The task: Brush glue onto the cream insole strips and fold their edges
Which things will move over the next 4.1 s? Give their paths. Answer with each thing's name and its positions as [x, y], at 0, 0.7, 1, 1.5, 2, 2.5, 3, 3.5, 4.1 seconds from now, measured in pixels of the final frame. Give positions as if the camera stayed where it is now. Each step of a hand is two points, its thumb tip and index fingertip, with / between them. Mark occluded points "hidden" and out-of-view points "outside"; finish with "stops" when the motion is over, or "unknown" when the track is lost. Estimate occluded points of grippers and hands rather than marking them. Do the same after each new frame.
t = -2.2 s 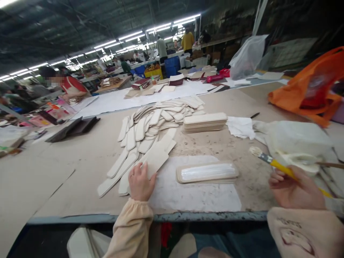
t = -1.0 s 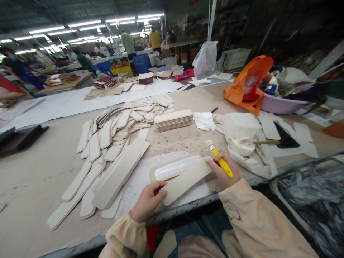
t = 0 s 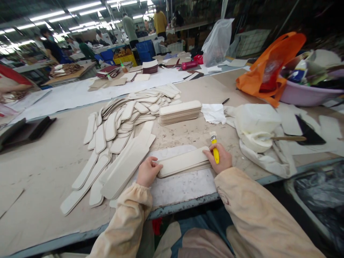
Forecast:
yellow-handled glue brush: [215, 150] [217, 150] [218, 149] [225, 146] [239, 143] [240, 145] [244, 147] stops
cream insole strip: [182, 162] [183, 162] [184, 162] [187, 160] [199, 175] [219, 189] [226, 190] [226, 193] [228, 197]
left hand: [162, 165]/[158, 161] [165, 164]/[160, 161] [165, 164]/[161, 161] [172, 163]/[168, 149] [191, 181]/[186, 181] [209, 195]/[211, 194] [227, 227]/[221, 208] [229, 234]/[222, 211] [231, 237]/[225, 212]
right hand: [204, 151]/[211, 151] [208, 153]/[212, 149] [209, 153]/[214, 148] [209, 151]/[220, 145] [223, 145]/[230, 140] [227, 151]/[234, 146] [231, 151]/[238, 146] [232, 152]/[238, 147] [231, 155]/[238, 149]

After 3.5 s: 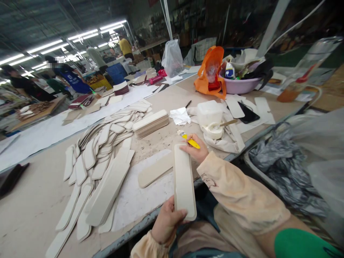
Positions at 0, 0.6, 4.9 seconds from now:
yellow-handled glue brush: [190, 141] [191, 143] [190, 154]
right hand: [182, 148]/[188, 142] [181, 150]/[188, 143] [182, 155]/[185, 154]

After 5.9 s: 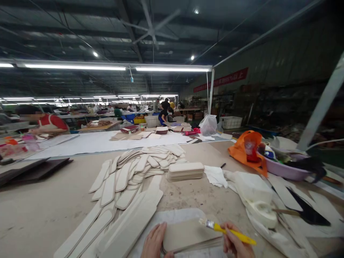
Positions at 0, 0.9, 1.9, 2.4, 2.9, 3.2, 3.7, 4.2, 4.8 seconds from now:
yellow-handled glue brush: [229, 231] [187, 230] [224, 224] [190, 235] [229, 230] [236, 226] [205, 244] [188, 240] [197, 236]
left hand: [167, 254]/[165, 225] [171, 251]/[163, 217] [171, 250]/[165, 218] [172, 251]/[165, 218] [172, 249]/[168, 220] [172, 249]/[168, 220] [172, 249]/[165, 217] stops
right hand: [227, 229]/[222, 229] [184, 225]/[184, 230] [216, 218]/[217, 222] [187, 231]/[187, 236] [222, 226]/[222, 231] [231, 221]/[231, 225] [202, 242]/[200, 241] [187, 234]/[186, 238] [192, 233]/[191, 236]

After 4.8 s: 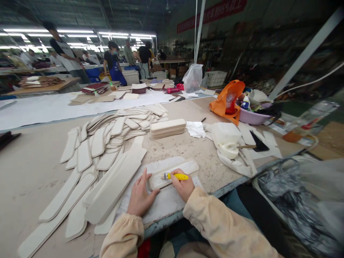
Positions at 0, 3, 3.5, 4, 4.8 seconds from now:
yellow-handled glue brush: [176, 176] hidden [202, 167] [194, 160] [195, 158]
cream insole strip: hidden hidden [174, 180] [171, 173] [170, 174]

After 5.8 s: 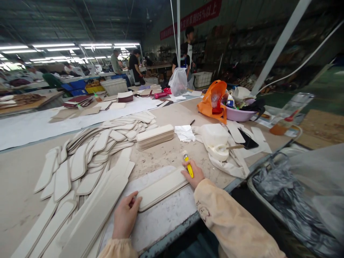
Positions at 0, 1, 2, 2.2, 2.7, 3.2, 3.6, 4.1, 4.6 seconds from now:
yellow-handled glue brush: [188, 165] [162, 191] [188, 167] [193, 160] [195, 160] [199, 159] [200, 158] [197, 160] [197, 164]
cream insole strip: [162, 188] [162, 188] [161, 191] [161, 190] [184, 205] [191, 200] [191, 202] [188, 207] [192, 214]
left hand: [140, 197]/[137, 194] [141, 197]/[137, 194] [139, 202]/[134, 200] [136, 214]/[132, 210] [181, 229]/[188, 226] [192, 228]/[196, 224] [193, 231]/[196, 226] [190, 239]/[196, 231] [185, 216]/[195, 220]
right hand: [184, 172]/[186, 166] [158, 204]/[160, 195] [182, 172]/[186, 168] [182, 165]/[190, 159] [187, 164]/[192, 158] [192, 166]/[197, 158] [193, 163]/[197, 158] [189, 166]/[195, 161] [188, 169]/[193, 163]

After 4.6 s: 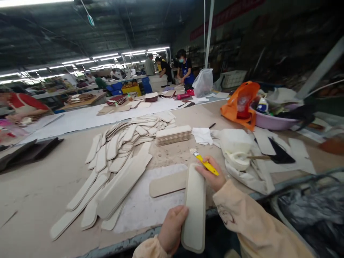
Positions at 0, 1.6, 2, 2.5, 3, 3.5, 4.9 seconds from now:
yellow-handled glue brush: [206, 164] [202, 172] [191, 179] [169, 182] [162, 182] [172, 180] [174, 185]
cream insole strip: [195, 207] hidden [60, 213] stops
right hand: [197, 167]/[203, 163] [195, 173]/[199, 171] [188, 179]/[188, 177] [165, 181]/[167, 181] [159, 180]/[160, 182] [168, 178]/[169, 181] [170, 181]/[171, 185]

